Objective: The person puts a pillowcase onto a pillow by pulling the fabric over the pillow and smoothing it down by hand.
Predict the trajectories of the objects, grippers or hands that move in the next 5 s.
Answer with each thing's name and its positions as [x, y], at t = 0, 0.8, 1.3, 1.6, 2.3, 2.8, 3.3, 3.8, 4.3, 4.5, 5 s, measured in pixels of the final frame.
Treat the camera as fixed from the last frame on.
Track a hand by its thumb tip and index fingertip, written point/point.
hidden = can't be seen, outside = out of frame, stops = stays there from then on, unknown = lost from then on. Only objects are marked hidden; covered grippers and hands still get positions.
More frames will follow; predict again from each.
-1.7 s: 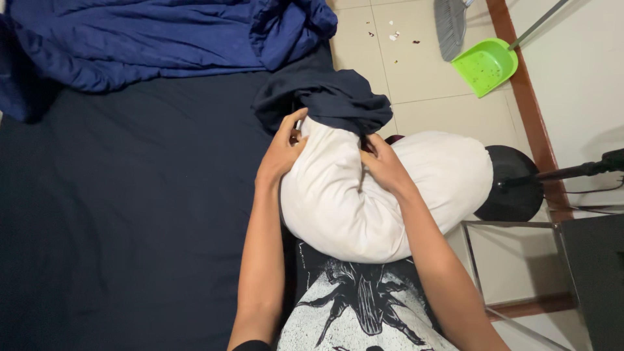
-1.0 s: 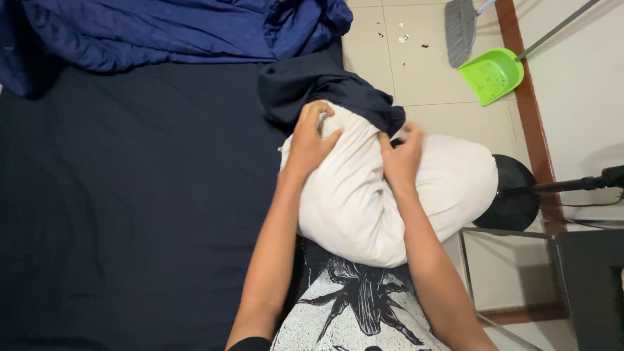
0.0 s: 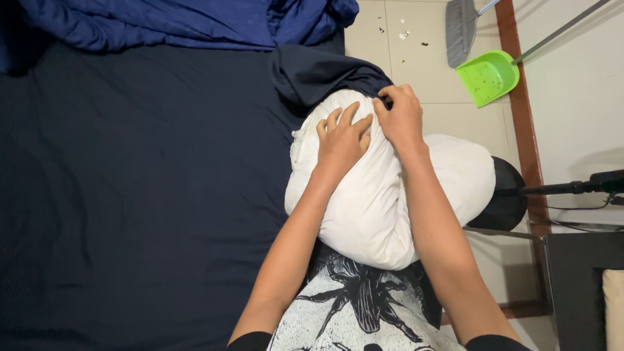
white pillow: [375, 195] [373, 198] [374, 196] [375, 214] [379, 207] [399, 191] [390, 185] [380, 187] [379, 189] [391, 192] [388, 222]
navy pillowcase: [327, 75] [345, 88] [339, 87] [316, 89] [327, 88] [317, 81] [298, 88] [288, 86] [286, 92] [301, 91] [353, 106]
left hand: [367, 136]/[371, 118] [311, 111]/[318, 103] [310, 116]/[309, 112] [292, 131]/[292, 128] [297, 134]/[300, 127] [285, 132]/[289, 129] [273, 155]/[279, 152] [270, 147]/[269, 142] [283, 145]/[278, 134] [322, 140]/[306, 110] [352, 164]/[358, 152]
right hand: [375, 101]/[381, 95] [388, 128]/[386, 129] [383, 135]/[386, 137] [346, 179]/[368, 135] [350, 154]/[362, 142] [327, 162]/[341, 131] [334, 136]/[331, 123] [287, 171]/[286, 143] [297, 157]/[302, 141] [321, 150]/[324, 135] [398, 171]/[402, 160]

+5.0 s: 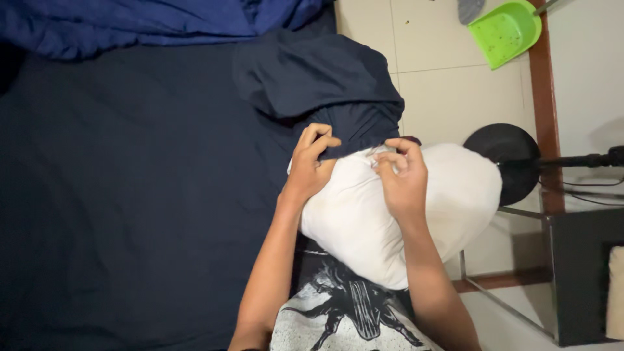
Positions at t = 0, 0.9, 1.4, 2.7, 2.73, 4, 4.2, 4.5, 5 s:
navy pillowcase: [327, 93] [344, 96] [339, 99] [370, 118] [368, 119] [352, 123] [356, 125] [380, 126] [382, 130]
left hand: [333, 156]/[337, 144] [343, 174]/[324, 119] [344, 165]/[344, 128] [359, 178]/[349, 149] [358, 178]/[347, 149] [334, 172]/[316, 134] [339, 173]/[313, 120] [350, 164]/[338, 131] [358, 177]/[343, 133]
right hand: [383, 158]/[386, 146] [403, 169]/[404, 166] [384, 172]/[395, 150] [427, 133]/[443, 120] [419, 135]/[432, 123] [381, 149]/[376, 141] [393, 153]/[392, 143] [428, 153]/[430, 144] [406, 161]/[408, 153]

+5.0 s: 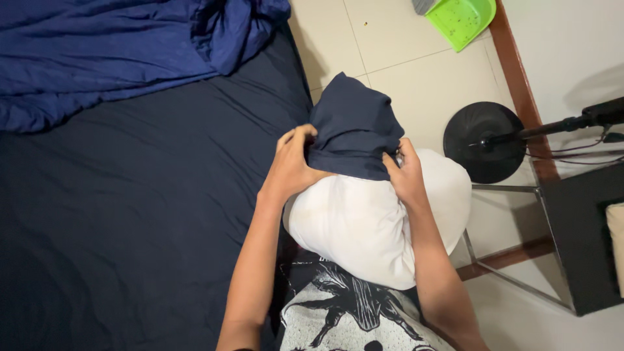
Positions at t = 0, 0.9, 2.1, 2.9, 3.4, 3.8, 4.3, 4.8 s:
navy pillowcase: [353, 129] [349, 131] [339, 118] [341, 121] [346, 134] [345, 129] [339, 133] [343, 130]
left hand: [337, 177]/[316, 138] [335, 179]/[309, 120] [304, 173]/[303, 160] [346, 199]/[330, 166] [320, 183]/[317, 187] [302, 197]/[297, 163] [306, 192]/[298, 192] [314, 196]/[304, 179]
right hand: [382, 154]/[384, 147] [382, 122]/[404, 75] [385, 167]/[387, 145] [379, 177]/[376, 175] [373, 214]/[379, 207] [374, 202]/[376, 180] [364, 195]/[379, 192] [394, 181]/[401, 193]

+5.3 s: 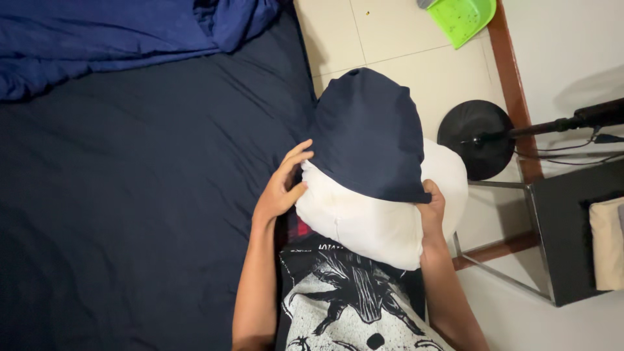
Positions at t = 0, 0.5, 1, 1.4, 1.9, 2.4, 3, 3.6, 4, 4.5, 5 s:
white pillow: [371, 219] [377, 229] [366, 221] [353, 222] [329, 214] [301, 225] [260, 260] [259, 238] [262, 232] [265, 227] [266, 235]
navy pillowcase: [368, 135] [388, 144] [343, 147] [317, 145] [288, 151] [245, 175] [183, 219] [193, 211] [189, 203] [202, 196] [200, 197]
left hand: [304, 185]/[316, 160] [331, 183]/[328, 171] [308, 191]/[300, 204] [287, 194]/[277, 210] [286, 221]/[268, 200] [243, 238]/[234, 253] [204, 293]/[197, 309] [215, 260]/[210, 269] [227, 253]/[191, 246] [248, 233]/[211, 239] [253, 226]/[198, 219]
right hand: [408, 190]/[421, 198] [412, 202]/[410, 182] [403, 187]/[410, 194] [399, 180]/[396, 181] [379, 176]/[379, 160] [334, 176]/[329, 168] [283, 190]/[274, 182] [284, 189]/[286, 185] [292, 173]/[289, 162] [255, 175]/[253, 172] [251, 202]/[253, 200]

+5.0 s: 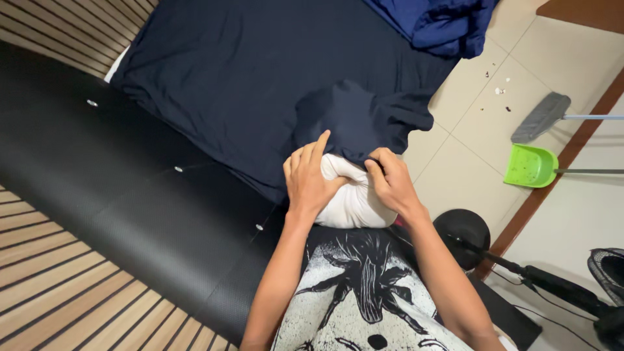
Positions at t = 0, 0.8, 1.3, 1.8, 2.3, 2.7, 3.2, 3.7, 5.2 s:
white pillow: [353, 195] [350, 190] [344, 183] [340, 159] [351, 155] [351, 149] [345, 171] [356, 197] [344, 202]
navy pillowcase: [343, 121] [329, 118] [321, 122] [317, 87] [330, 82] [327, 85] [324, 88] [328, 123] [360, 116]
left hand: [349, 179]/[326, 134] [328, 170]/[320, 153] [314, 165]/[303, 157] [283, 106]/[284, 105] [309, 162]/[310, 149] [313, 139]/[315, 142] [317, 129]/[304, 100] [323, 174]/[329, 173] [336, 168]/[322, 132]
right hand: [369, 164]/[371, 163] [385, 169]/[383, 148] [367, 215]/[367, 181] [384, 165]/[384, 151] [397, 153]/[382, 153] [382, 169]/[404, 140] [381, 168]/[378, 181] [406, 185]/[393, 182] [362, 159]/[366, 167]

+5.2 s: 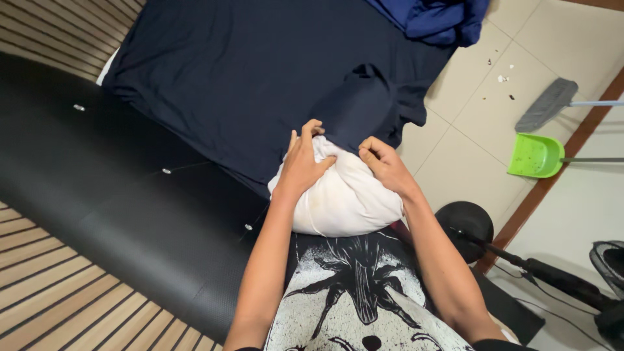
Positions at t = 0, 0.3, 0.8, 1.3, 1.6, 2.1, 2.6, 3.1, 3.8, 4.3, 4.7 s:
left hand: [333, 159]/[318, 124] [332, 160]/[328, 133] [320, 155]/[325, 144] [317, 155]/[321, 139] [330, 157]/[328, 141] [329, 156]/[335, 138] [336, 155]/[329, 142] [336, 161]/[332, 125] [333, 159]/[329, 137] [334, 165]/[338, 126] [333, 164]/[331, 154]
right hand: [358, 150]/[363, 158] [356, 161]/[359, 167] [355, 178]/[363, 160] [361, 164]/[365, 159] [359, 163]/[367, 146] [358, 163]/[364, 160] [361, 159]/[365, 157] [350, 157]/[359, 131] [352, 155]/[361, 155] [352, 157]/[359, 137] [351, 158]/[355, 156]

